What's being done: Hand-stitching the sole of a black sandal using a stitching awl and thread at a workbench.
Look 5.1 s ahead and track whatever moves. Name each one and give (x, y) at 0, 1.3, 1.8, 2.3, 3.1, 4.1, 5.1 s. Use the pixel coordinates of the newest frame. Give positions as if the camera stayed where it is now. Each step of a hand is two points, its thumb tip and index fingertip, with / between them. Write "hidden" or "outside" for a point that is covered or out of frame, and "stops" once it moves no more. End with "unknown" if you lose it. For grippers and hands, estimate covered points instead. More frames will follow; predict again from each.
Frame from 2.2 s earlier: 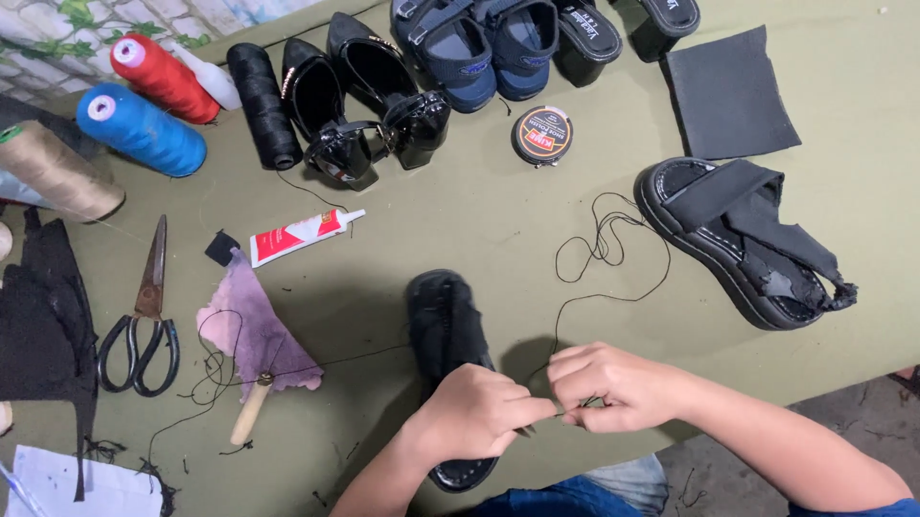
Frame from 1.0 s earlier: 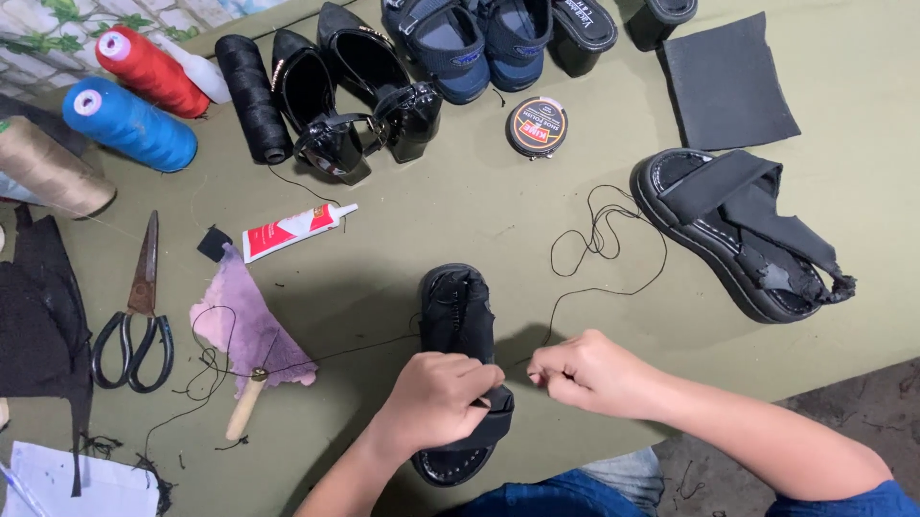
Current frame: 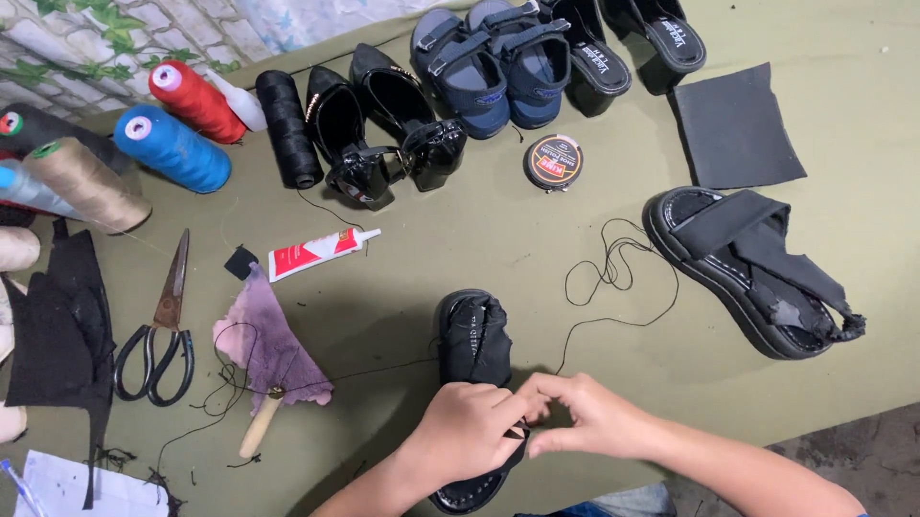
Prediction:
black sandal: (471, 376) (472, 372) (443, 368) (425, 372) (422, 373) (420, 399) (420, 399)
long black thread: (572, 327) (573, 307) (573, 300) (545, 333) (544, 375) (513, 447) (541, 469)
left hand: (512, 425)/(525, 408) (525, 439)/(522, 436) (481, 417)/(486, 414) (466, 409)/(467, 414) (459, 391)/(468, 411) (410, 413)/(407, 380) (552, 431)/(556, 453)
right hand: (524, 455)/(524, 419) (558, 433)/(585, 431) (514, 400)/(539, 402) (502, 407)/(525, 407) (523, 390)/(529, 402) (555, 365)/(552, 372) (565, 406)/(568, 413)

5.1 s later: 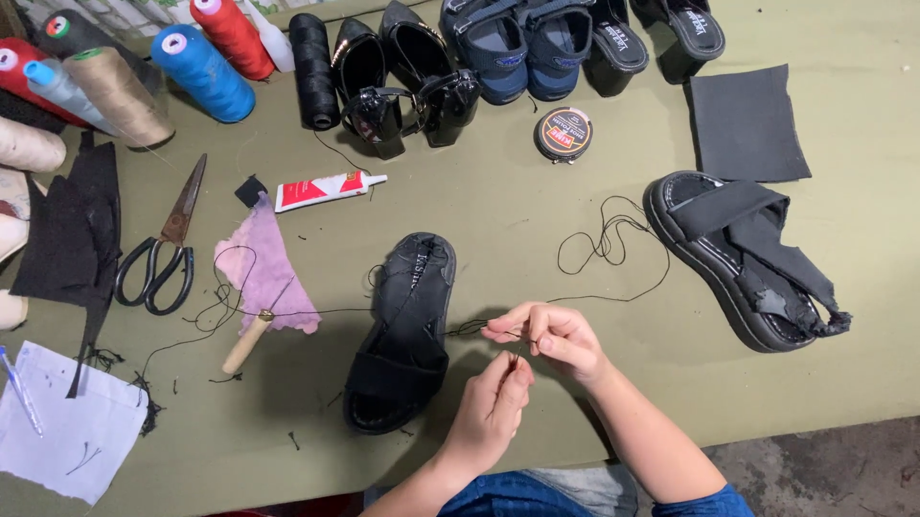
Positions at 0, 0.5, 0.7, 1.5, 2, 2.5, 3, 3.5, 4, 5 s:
red thread snips: hidden hidden hidden (498, 428) (345, 297) (308, 298) (298, 301) (321, 321) (380, 334) (412, 347)
long black thread: (496, 327) (499, 328) (495, 329) (510, 301) (420, 331) (420, 331) (420, 331) (420, 331) (420, 331) (500, 296)
left hand: (523, 367)/(525, 392) (527, 367)/(523, 390) (524, 367)/(521, 390) (521, 448)/(509, 428) (352, 286)/(357, 255) (333, 284)/(343, 279) (326, 285)/(346, 288) (344, 304)/(365, 271) (415, 323)/(424, 326) (433, 337)/(438, 350)
right hand: (539, 342)/(542, 354) (535, 348)/(540, 361) (533, 349)/(538, 361) (598, 262)/(584, 251) (487, 264)/(478, 264) (403, 280)/(386, 262) (393, 293)/(379, 276) (421, 265)/(419, 270) (432, 288)/(434, 292) (454, 342)/(467, 349)

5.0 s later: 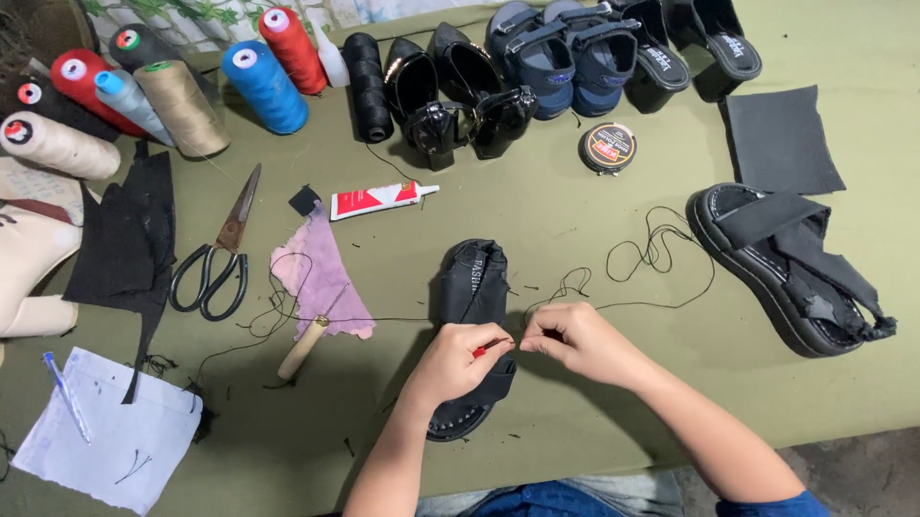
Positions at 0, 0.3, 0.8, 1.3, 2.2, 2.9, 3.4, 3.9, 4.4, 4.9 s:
red thread snips: (483, 349) (478, 344) (450, 327) hidden hidden hidden hidden hidden (378, 432) (378, 432)
left hand: (504, 338)/(509, 352) (501, 334)/(506, 352) (473, 301)/(492, 312) (557, 368)/(559, 393) (556, 370)/(565, 393) (555, 372)/(560, 398) (468, 415)/(480, 401) (394, 376)/(386, 340) (311, 356)/(314, 339) (278, 383)/(244, 326)
right hand: (524, 344)/(537, 351) (542, 348)/(550, 359) (570, 335)/(570, 344) (575, 346)/(582, 353) (571, 361)/(583, 367) (574, 363)/(585, 369) (762, 252)/(780, 230) (596, 421)/(581, 415) (523, 380)/(518, 356) (869, 286)/(868, 269)

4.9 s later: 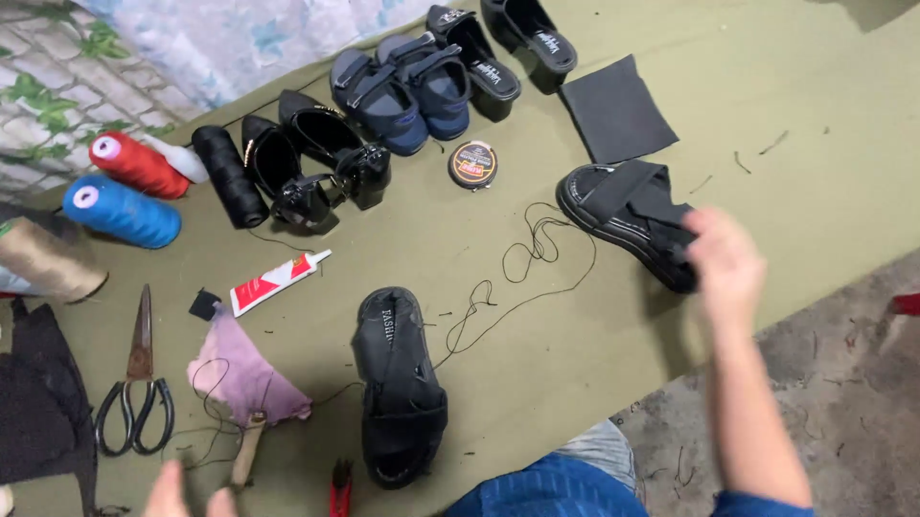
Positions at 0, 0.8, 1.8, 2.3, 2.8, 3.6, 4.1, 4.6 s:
black sandal: (398, 386) (400, 376) (384, 387) (384, 387) (384, 391) (365, 395) (392, 391) (386, 392)
long black thread: (506, 307) (506, 307) (458, 354) (443, 363) (424, 376) (387, 419) stops
left hand: (228, 497)/(171, 460) (397, 391)/(383, 395) outside unknown
right hand: (693, 240)/(690, 225) (440, 379)/(450, 377) (471, 337)/(456, 345) (453, 299)/(423, 308) (392, 376)/(392, 354) (396, 358)/(353, 367) (391, 349)/(364, 365) (379, 389)/(365, 363)

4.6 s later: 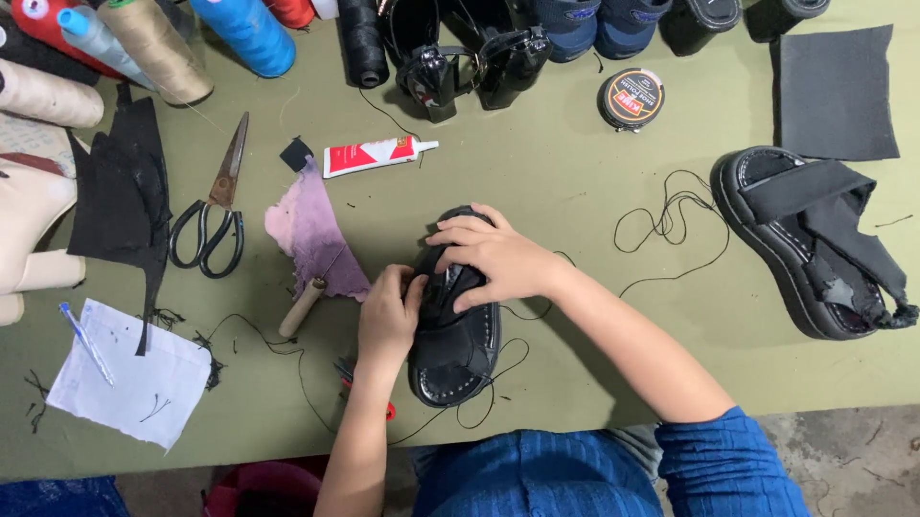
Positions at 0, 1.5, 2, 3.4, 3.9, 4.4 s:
black sandal: (456, 310) (458, 314) (466, 291) (465, 295) (460, 305) (450, 305)
long black thread: (523, 345) (532, 318) (628, 287) hidden (589, 305) (589, 305)
left hand: (420, 275)/(411, 275) (97, 293)/(53, 268) (498, 348)/(472, 282) (499, 332)/(473, 275) (380, 364)/(359, 346) (362, 377)/(335, 350)
right hand: (451, 304)/(444, 274) (447, 298)/(447, 285) (523, 311)/(514, 283) unknown

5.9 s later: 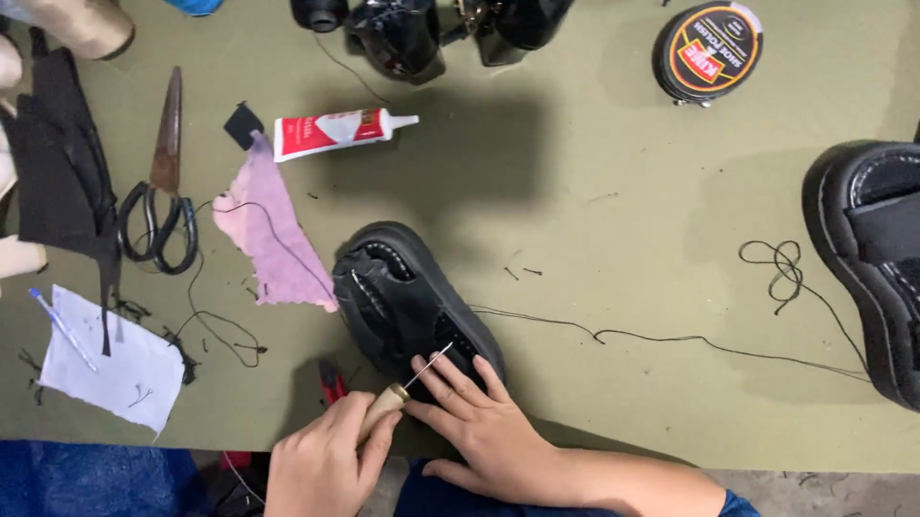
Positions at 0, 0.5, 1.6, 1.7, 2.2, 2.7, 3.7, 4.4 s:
black sandal: (414, 319) (416, 316) (420, 312) (419, 311) (418, 309) (417, 310) (410, 315) (441, 351)
wooden-handled stitching awl: (385, 405) (394, 392) (395, 388) (391, 389) (405, 390) (409, 389) (403, 384) (392, 413)
left hand: (391, 415)/(366, 427) (400, 399)/(372, 409) (399, 392)/(378, 402) (399, 395)/(376, 408) (411, 398)/(390, 390) (417, 396)/(391, 383) (411, 394)/(396, 384) (394, 425)/(400, 404)
right hand: (424, 470)/(406, 403) (428, 465)/(408, 402) (447, 457)/(416, 410) (447, 455)/(417, 410) (447, 442)/(418, 404) (447, 436)/(420, 409) (479, 403)/(463, 406) (451, 422)/(471, 341)

